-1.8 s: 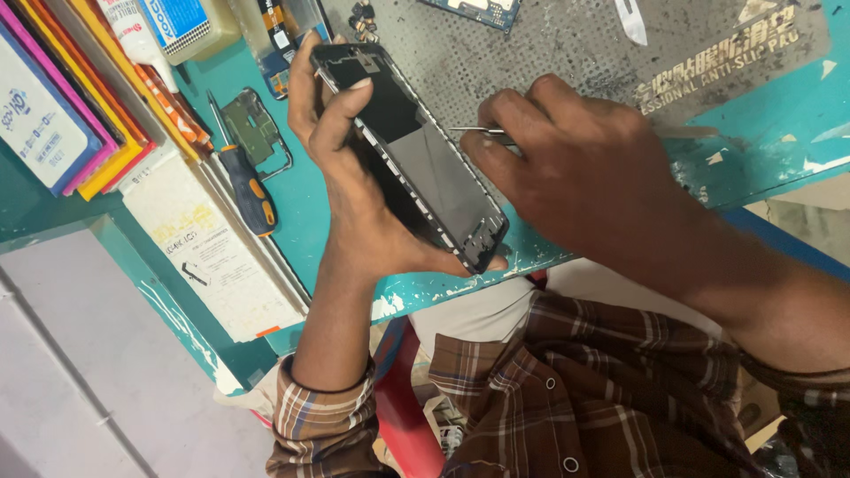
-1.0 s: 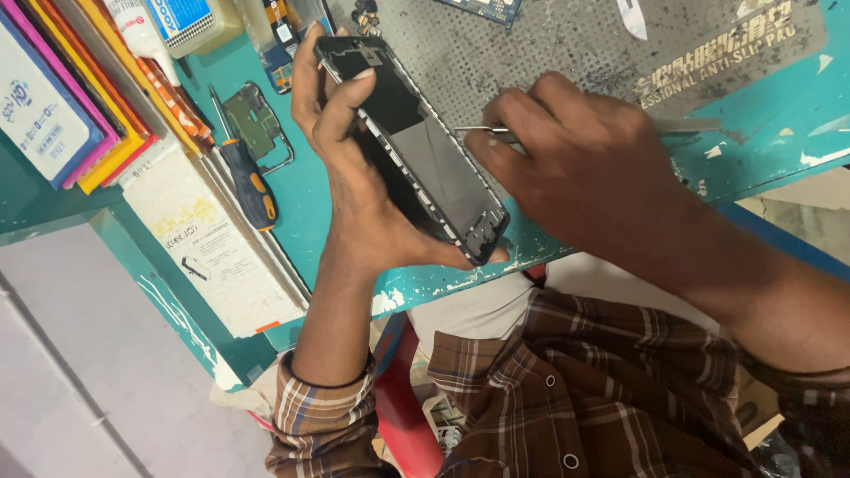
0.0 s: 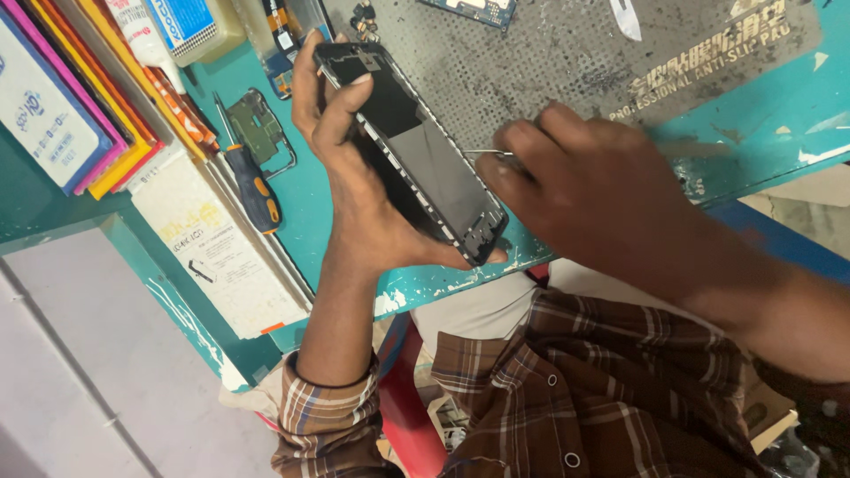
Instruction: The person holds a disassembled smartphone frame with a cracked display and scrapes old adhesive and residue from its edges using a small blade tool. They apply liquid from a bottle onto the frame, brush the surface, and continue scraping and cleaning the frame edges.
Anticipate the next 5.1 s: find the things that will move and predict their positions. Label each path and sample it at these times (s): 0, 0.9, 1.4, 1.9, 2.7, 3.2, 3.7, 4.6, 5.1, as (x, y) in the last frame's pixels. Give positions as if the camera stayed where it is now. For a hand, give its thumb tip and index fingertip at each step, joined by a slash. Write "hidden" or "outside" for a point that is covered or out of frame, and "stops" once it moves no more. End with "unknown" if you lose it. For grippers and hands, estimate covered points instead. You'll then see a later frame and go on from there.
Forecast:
long metal tweezers: (594, 150) (623, 197) (627, 204) (630, 159) (557, 62) (559, 72) (570, 90) (585, 122) (599, 138)
left hand: (501, 251)/(352, 86) (504, 246)/(354, 86) (506, 247)/(360, 82) (509, 252)/(371, 78) (506, 253)/(359, 82) stops
right hand: (517, 182)/(491, 155) (546, 243)/(518, 198) (566, 244)/(523, 200) (542, 208)/(510, 177) (466, 99)/(447, 82) (474, 93)/(459, 85) (498, 111)/(474, 104) (504, 142)/(483, 125) (510, 162)/(489, 140)

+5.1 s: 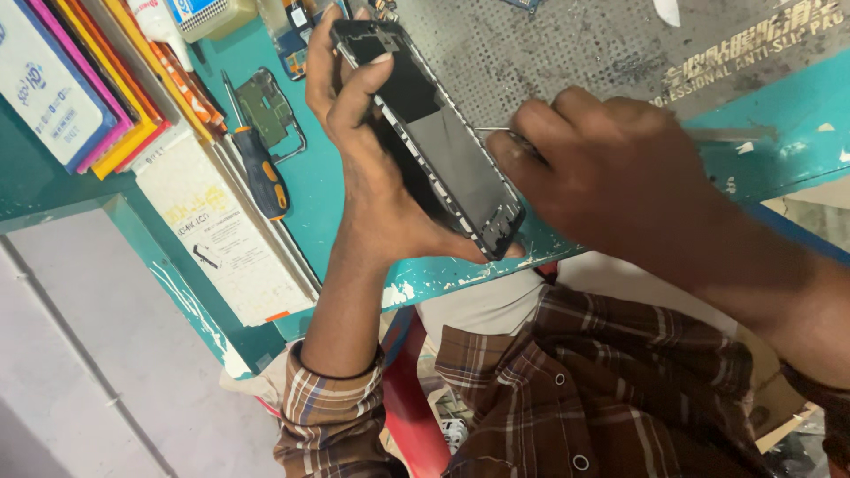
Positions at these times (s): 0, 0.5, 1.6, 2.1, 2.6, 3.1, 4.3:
long metal tweezers: (622, 131) (630, 149) (617, 72) (542, 16) hidden hidden hidden
right hand: (527, 154)/(505, 130) (544, 176)/(517, 150) (516, 94)/(516, 75) (426, 54)/(442, 17) (435, 60)/(445, 13) (445, 58)/(449, 8) (458, 74)/(460, 46)

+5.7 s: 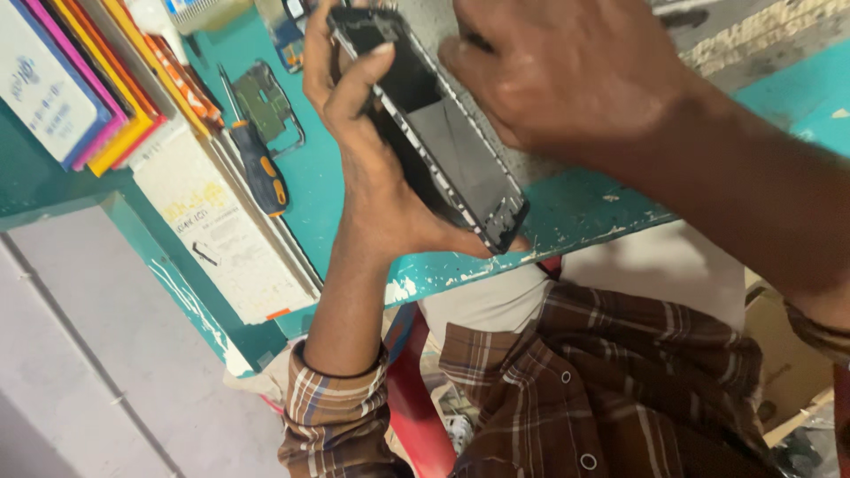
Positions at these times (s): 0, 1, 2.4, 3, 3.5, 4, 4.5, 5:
long metal tweezers: (574, 32) (601, 63) (620, 109) (616, 109) (617, 108) (617, 112) (630, 123) (629, 125)
right hand: (478, 78)/(465, 51) (502, 89)/(478, 69) (529, 113)/(521, 110) (524, 112)/(504, 97) (523, 108)/(508, 97) (521, 104)/(506, 95) (539, 139)/(516, 120) (534, 141)/(512, 122)

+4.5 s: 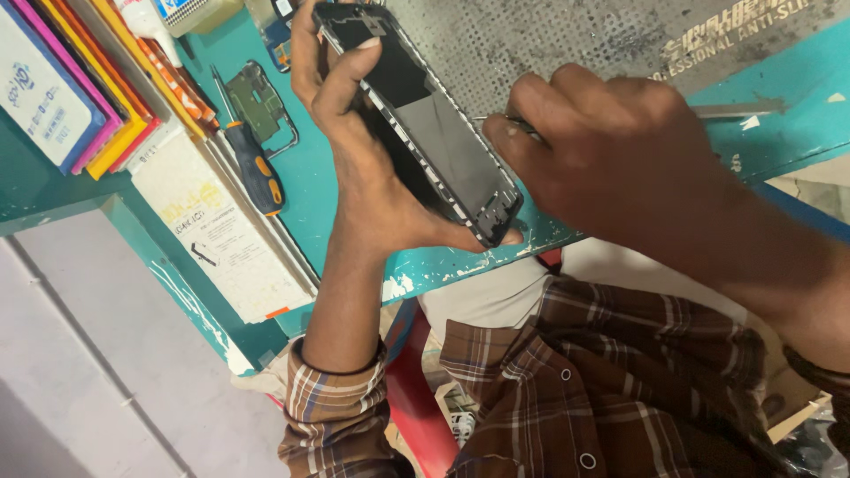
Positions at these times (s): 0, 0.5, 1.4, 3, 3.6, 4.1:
black and silver smartphone frame: (418, 121) (418, 122) (418, 123) (417, 123) (414, 124) (386, 143)
long metal tweezers: (627, 114) (626, 117) (633, 118) (668, 147) (626, 19) (626, 19)
left hand: (514, 228)/(362, 56) (516, 226)/(361, 53) (519, 225)/(359, 54) (514, 226)/(358, 56) (517, 214)/(344, 59) (501, 217)/(306, 115)
right hand: (535, 133)/(512, 115) (530, 135)/(508, 117) (541, 148)/(521, 130) (552, 197)/(541, 176) unknown

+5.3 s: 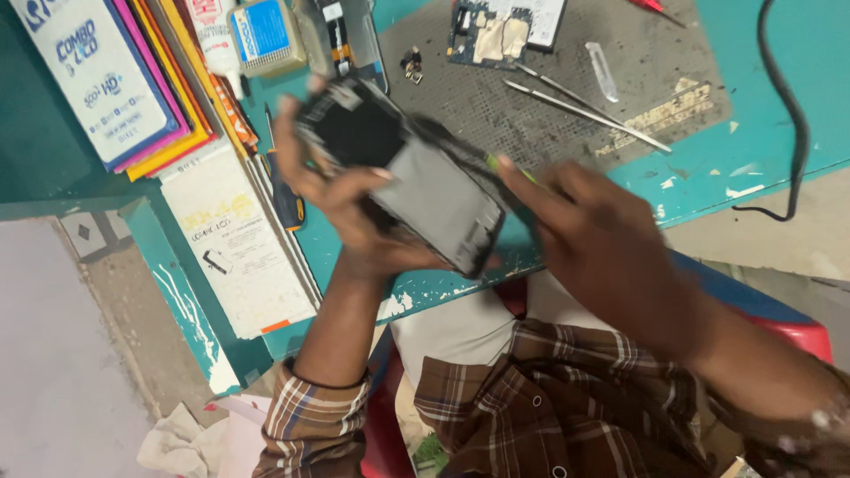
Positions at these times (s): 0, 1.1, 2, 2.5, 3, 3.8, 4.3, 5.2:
black and silver smartphone frame: (401, 177) (388, 163) (368, 161) (376, 165) (379, 163) (381, 162) (379, 161) (385, 168)
lime green toothbrush: (511, 170) (643, 223) (673, 109) (699, 14) stops
left hand: (484, 231)/(383, 165) (483, 241)/(356, 171) (454, 239)/(329, 148) (461, 239)/(334, 150) (466, 242)/(339, 148) (463, 248)/(336, 140) (454, 252)/(337, 139) (459, 256)/(338, 142)
right hand: (540, 222)/(503, 171) (666, 270)/(639, 211) (725, 44)/(720, 26) unknown

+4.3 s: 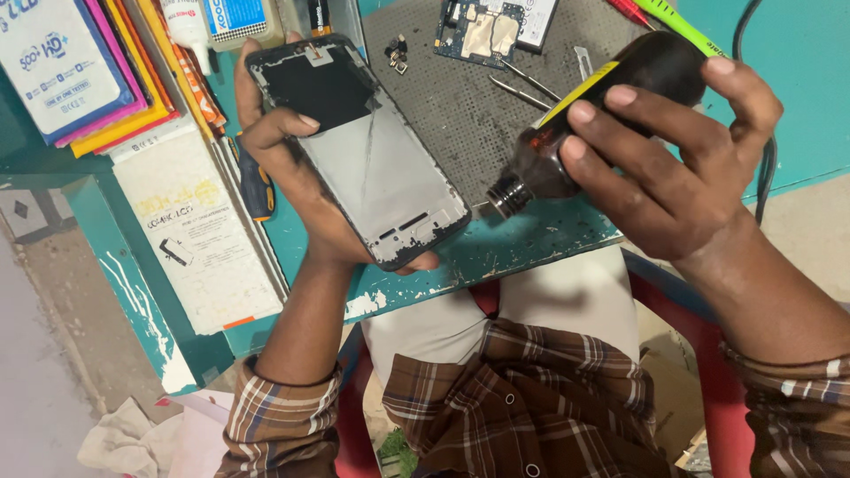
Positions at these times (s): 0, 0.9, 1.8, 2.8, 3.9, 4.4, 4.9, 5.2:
black and silver smartphone frame: (357, 151) (364, 159) (373, 174) (385, 196) (390, 209) (397, 158) (406, 152) (407, 154)
long metal tweezers: (538, 97) (538, 97) (538, 97) (538, 97) (538, 97) (538, 97) (538, 97) (560, 105)
dark brown bottle with yellow label: (604, 117) (590, 122) (563, 95) (547, 69) (537, 51) hidden hidden hidden
left hand: (432, 250)/(313, 125) (436, 254)/(314, 128) (437, 265)/(327, 135) (391, 147)/(356, 150) (399, 188)/(363, 162) (467, 243)/(369, 122) (477, 240)/(390, 109) (482, 242)/(393, 110)
right hand: (588, 155)/(564, 146) (569, 150)/(546, 151) (537, 112)/(511, 119) (538, 77)/(515, 68) (547, 51)/(536, 36) unknown

